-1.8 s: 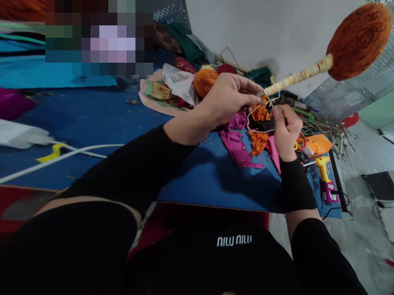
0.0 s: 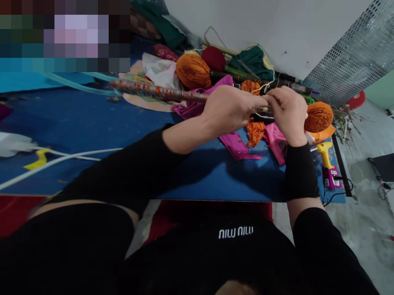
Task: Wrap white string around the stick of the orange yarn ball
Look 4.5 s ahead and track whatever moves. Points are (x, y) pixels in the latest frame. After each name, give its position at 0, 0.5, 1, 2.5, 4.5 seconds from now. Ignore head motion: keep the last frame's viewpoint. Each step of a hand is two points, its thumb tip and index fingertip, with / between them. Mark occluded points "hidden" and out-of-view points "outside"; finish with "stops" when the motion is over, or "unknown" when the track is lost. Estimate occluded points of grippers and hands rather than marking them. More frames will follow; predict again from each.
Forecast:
stick with orange yarn ball: (262, 107) (251, 82) (259, 95) (261, 84) (262, 92)
white string: (265, 116) (307, 90) (292, 104) (263, 92) (295, 96)
left hand: (250, 108)/(264, 108) (238, 83)/(249, 78) (250, 101)/(254, 94) (254, 96)/(258, 88) (253, 102)/(260, 91)
right hand: (260, 91)/(263, 104) (310, 91)/(321, 91) (310, 89)/(310, 96) (266, 90)/(262, 97) (315, 86)/(314, 91)

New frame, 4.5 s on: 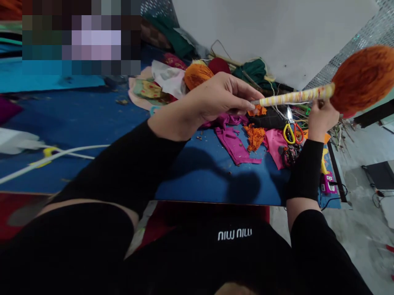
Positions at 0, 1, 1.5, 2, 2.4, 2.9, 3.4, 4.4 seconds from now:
stick with orange yarn ball: (263, 102) (260, 88) (262, 100) (262, 117) (262, 117) (251, 88) (260, 97) (260, 91)
white string: (292, 105) (271, 96) (271, 92) (267, 110) (272, 95) (303, 96) (290, 98) (262, 100)
left hand: (255, 110)/(261, 101) (254, 100)/(253, 95) (253, 109)/(256, 104) (254, 117)/(261, 117) (254, 118)/(265, 114) (241, 90)/(247, 86) (255, 105)/(255, 97) (255, 100)/(255, 94)
right hand: (311, 97)/(310, 102) (262, 106)/(258, 114) (260, 103)/(263, 110) (262, 100)/(262, 108) (263, 102)/(264, 112) (309, 96)/(315, 100) unknown

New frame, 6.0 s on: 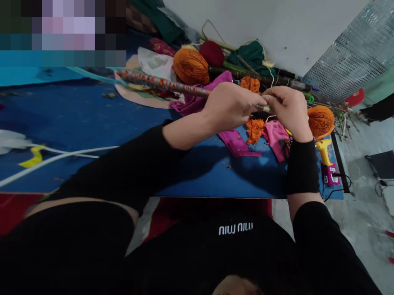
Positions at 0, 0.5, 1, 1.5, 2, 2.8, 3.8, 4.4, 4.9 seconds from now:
stick with orange yarn ball: (262, 107) (251, 85) (259, 100) (259, 79) (256, 76) (257, 97) (261, 110) (248, 81) (252, 88)
white string: (270, 117) (315, 86) (288, 99) (260, 113) (260, 85) (261, 91) (276, 85) (306, 89) (281, 98)
left hand: (251, 106)/(261, 106) (243, 89)/(249, 84) (254, 106)/(256, 106) (251, 96)/(257, 91) (253, 87)/(253, 88) (251, 101)/(258, 102) (250, 107)/(264, 105) (231, 80)/(243, 74) (242, 93)/(250, 85)
right hand: (263, 96)/(263, 98) (342, 82)/(340, 83) unknown

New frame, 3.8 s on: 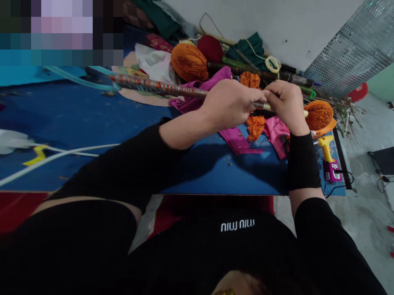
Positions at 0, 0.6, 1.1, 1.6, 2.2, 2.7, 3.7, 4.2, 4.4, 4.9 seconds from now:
stick with orange yarn ball: (262, 106) (248, 76) (252, 83) (255, 64) (253, 61) (253, 62) (255, 97) (261, 103) (260, 104) (237, 63)
white string: (277, 79) (308, 84) (282, 93) (255, 103) (252, 81) (255, 76) (272, 74) (277, 75) (277, 74) (280, 81)
left hand: (250, 103)/(265, 101) (231, 75)/(243, 69) (242, 88)/(250, 80) (243, 80)/(250, 67) (246, 81)/(248, 65) (245, 80)/(248, 67) (250, 97)/(255, 95) (247, 98)/(255, 94) (245, 99)/(253, 100) (223, 60)/(224, 47)
right hand: (259, 89)/(264, 102) (320, 84)/(327, 90) (305, 81)/(300, 85) (264, 80)/(260, 70) (247, 83)/(245, 96) (256, 79)/(246, 86) (257, 83)/(254, 87) (259, 87)/(261, 98) (259, 88)/(260, 99) (290, 76)/(294, 75)

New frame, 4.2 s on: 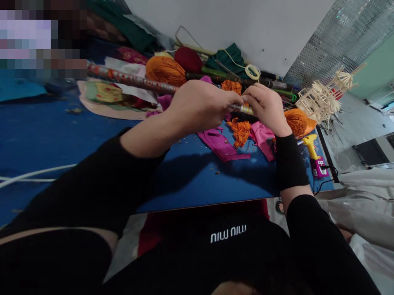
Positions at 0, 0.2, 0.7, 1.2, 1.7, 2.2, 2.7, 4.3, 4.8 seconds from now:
stick with orange yarn ball: (244, 109) (243, 109) (214, 73) (208, 70) (235, 80) (234, 76) (237, 83) (243, 108) (209, 71)
white string: (256, 81) (256, 81) (259, 87) (241, 94) (228, 107) (239, 108) (237, 103) (254, 82) (258, 75)
left hand: (229, 105)/(237, 101) (227, 107)/(235, 107) (199, 70)/(199, 58) (206, 80)/(205, 58) (229, 93)/(233, 81) (228, 87)/(229, 79) (233, 93)/(234, 86) (233, 106)/(240, 109) (194, 67)/(202, 58)
right hand: (240, 94)/(243, 104) (240, 94)/(242, 105) (267, 82)/(271, 81) (263, 88)/(264, 94) (223, 95)/(220, 83) (239, 87)/(235, 101) (236, 96)/(232, 102) (238, 93)/(241, 98) (282, 77)/(290, 86)

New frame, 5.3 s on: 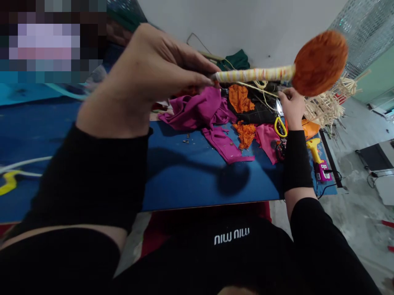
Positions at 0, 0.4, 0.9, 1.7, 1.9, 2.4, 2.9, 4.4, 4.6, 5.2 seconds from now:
stick with orange yarn ball: (222, 77) (244, 86) (243, 86) (247, 102) (249, 107) (253, 113) (253, 114) (243, 90) (243, 89) (241, 87)
white string: (255, 88) (247, 111) (244, 95) (256, 88) (258, 88) (259, 88) (260, 89) (241, 113) (242, 96) (243, 96)
left hand: (219, 84)/(221, 70) (240, 96)/(241, 89) (237, 96)/(238, 91) (241, 109)/(244, 104) unknown
right hand: (277, 88)/(278, 92) (239, 95)/(237, 88) (246, 96)/(243, 107) (246, 96)/(248, 99) (244, 96)/(246, 100) (247, 100)/(248, 106) (251, 100)/(251, 107) (243, 92)/(237, 92) (240, 94)/(240, 100) (247, 98)/(242, 105)

